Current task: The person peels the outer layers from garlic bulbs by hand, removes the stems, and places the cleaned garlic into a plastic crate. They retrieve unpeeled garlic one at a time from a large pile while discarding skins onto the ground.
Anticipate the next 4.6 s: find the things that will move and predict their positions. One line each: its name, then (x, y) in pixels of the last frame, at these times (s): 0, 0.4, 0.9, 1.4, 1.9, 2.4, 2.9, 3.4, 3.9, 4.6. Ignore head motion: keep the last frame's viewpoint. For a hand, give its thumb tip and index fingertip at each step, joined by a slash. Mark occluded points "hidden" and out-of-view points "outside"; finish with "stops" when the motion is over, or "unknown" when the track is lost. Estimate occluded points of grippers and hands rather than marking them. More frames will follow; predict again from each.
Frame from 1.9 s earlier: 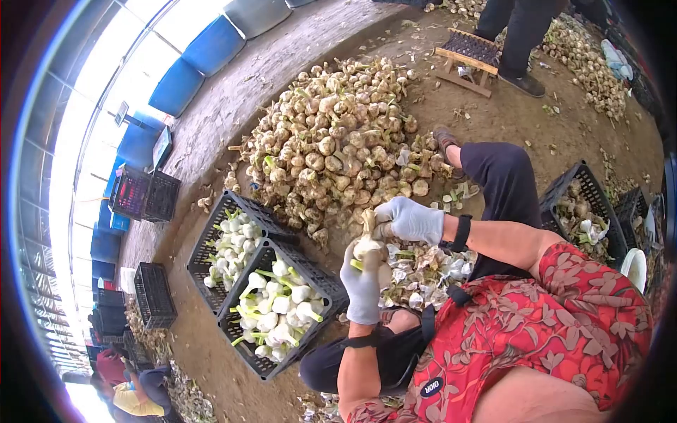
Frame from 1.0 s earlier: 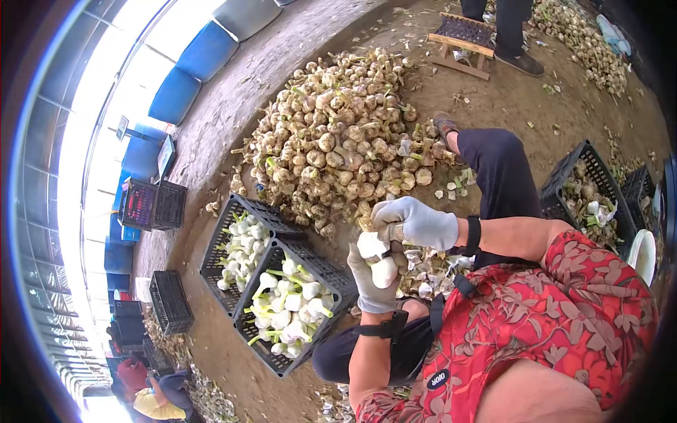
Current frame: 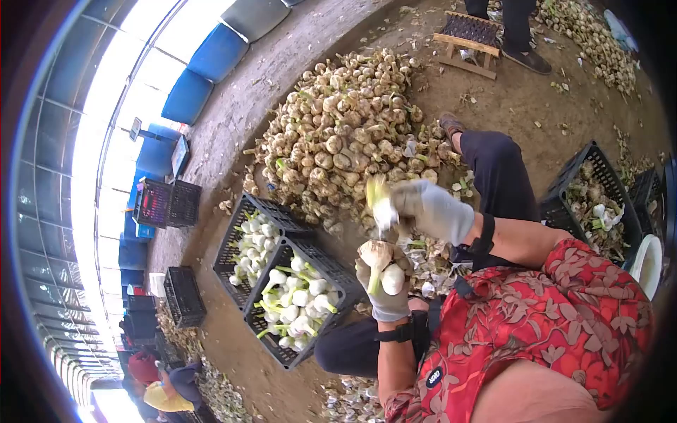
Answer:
large garlic bulb with green stem: (376, 254) (384, 274) (384, 274) (412, 278) (426, 272) (404, 250) (405, 250) (407, 248) (412, 245) (412, 263)
small peeled garlic bulb: (392, 279) (401, 295) (402, 297) (420, 301) (424, 302) (404, 285) (408, 285) (409, 284) (417, 278) (429, 296)
left hand: (352, 262)/(387, 248) (358, 282)/(391, 267) (381, 278)/(393, 268) (385, 280)/(410, 269) (414, 283)/(423, 267) (382, 264)/(386, 256) (391, 265)/(388, 254) (394, 264)/(391, 255) (397, 258)/(400, 253) (415, 277)/(431, 267)
right hand: (391, 202)/(387, 205) (409, 264)/(391, 233) (396, 253)/(387, 255) (394, 248)/(387, 245) (408, 246)/(385, 237) (411, 264)/(391, 236) (414, 261)/(391, 234) (414, 260)/(392, 232) (425, 260)/(399, 230) (422, 250)/(410, 234)

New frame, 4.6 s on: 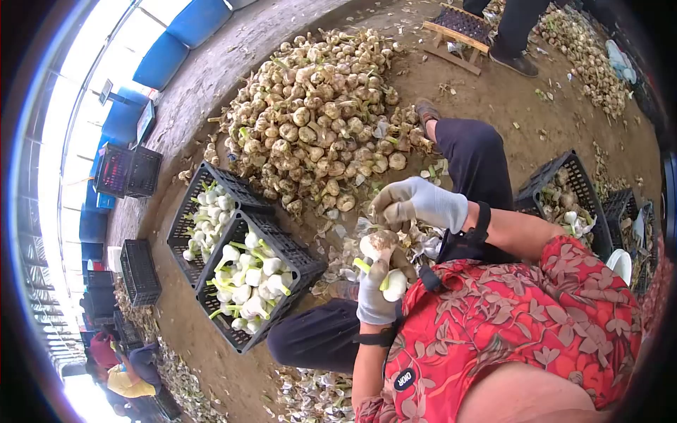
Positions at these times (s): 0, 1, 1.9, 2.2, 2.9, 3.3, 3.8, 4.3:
large garlic bulb with green stem: (376, 246) (376, 245) (342, 246) (349, 246) (352, 245) (352, 248) stops
small peeled garlic bulb: (394, 284) (399, 278) (377, 269) (383, 267) (391, 268) (387, 269) (382, 273) (378, 277)
left hand: (379, 263)/(397, 253) (389, 248)/(387, 242) (370, 254)/(360, 235) (359, 249)/(362, 234) (370, 247)/(366, 236) (363, 251)/(362, 236) (353, 261)/(355, 237) (359, 262)/(361, 244)
right hand: (388, 233)/(376, 215) (381, 222)/(380, 224) (378, 218)/(365, 209) (364, 246)/(357, 225) (374, 239)/(361, 227) (372, 229)/(362, 225) (363, 230)/(355, 232) (360, 226)/(353, 223)

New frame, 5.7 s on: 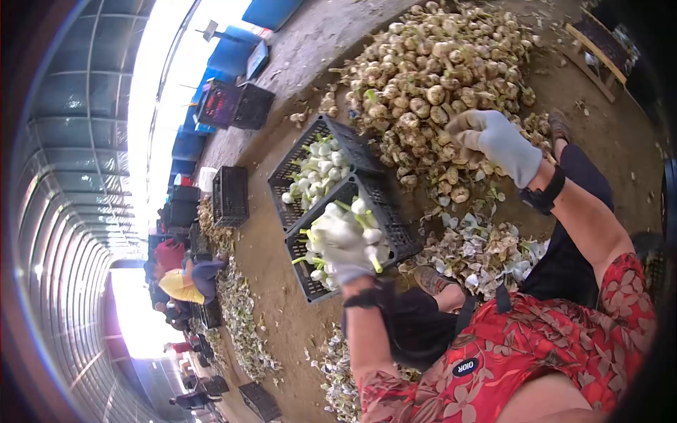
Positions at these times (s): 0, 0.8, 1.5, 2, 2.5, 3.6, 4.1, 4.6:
garlic bulb with thick green stem: hidden hidden hidden (466, 184) (433, 191) (422, 226) (415, 221) (443, 255)
left hand: (339, 224)/(340, 217) (531, 194)/(527, 184) (600, 288)/(608, 283) (477, 206)/(453, 173) (413, 197)/(438, 183) (397, 208)/(430, 205) (393, 211)/(424, 204) (432, 244)/(458, 234)
right hand: (460, 136)/(451, 135) (488, 107)/(485, 108) (477, 169)/(484, 166) (484, 191)/(476, 180) (446, 205)/(440, 202) (429, 222)/(434, 211) (431, 214)/(430, 203) (432, 198)/(422, 186)

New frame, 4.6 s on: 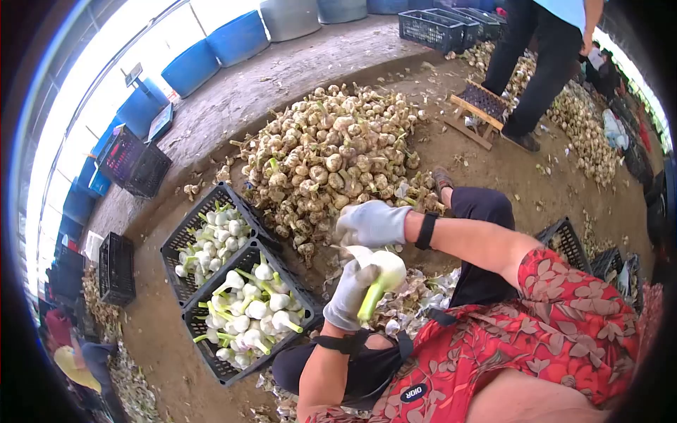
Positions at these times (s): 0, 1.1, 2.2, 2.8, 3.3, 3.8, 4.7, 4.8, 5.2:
garlic bulb with thick green stem: (385, 270) (273, 260) hidden hidden hidden hidden hidden hidden hidden
brown-skinned garlic bulb with stem: hidden hidden (384, 257) (358, 265) (354, 266) (346, 253) (341, 267) (336, 270) (346, 264)
left hand: (371, 263)/(387, 258) (403, 319)/(392, 307) (394, 292)/(379, 274) (371, 266)/(343, 248) (324, 258)/(362, 253) (338, 255)/(343, 245) (316, 266)/(343, 258) (314, 272)/(339, 260) (328, 268)/(345, 252)
right hand: (352, 237)/(340, 228) (294, 268)/(283, 254) (396, 254)/(398, 256) (350, 258)/(353, 251) (369, 252)/(359, 247) (368, 276)/(356, 269) (388, 216)/(385, 219) (399, 242)/(399, 222) (353, 276)/(355, 243)

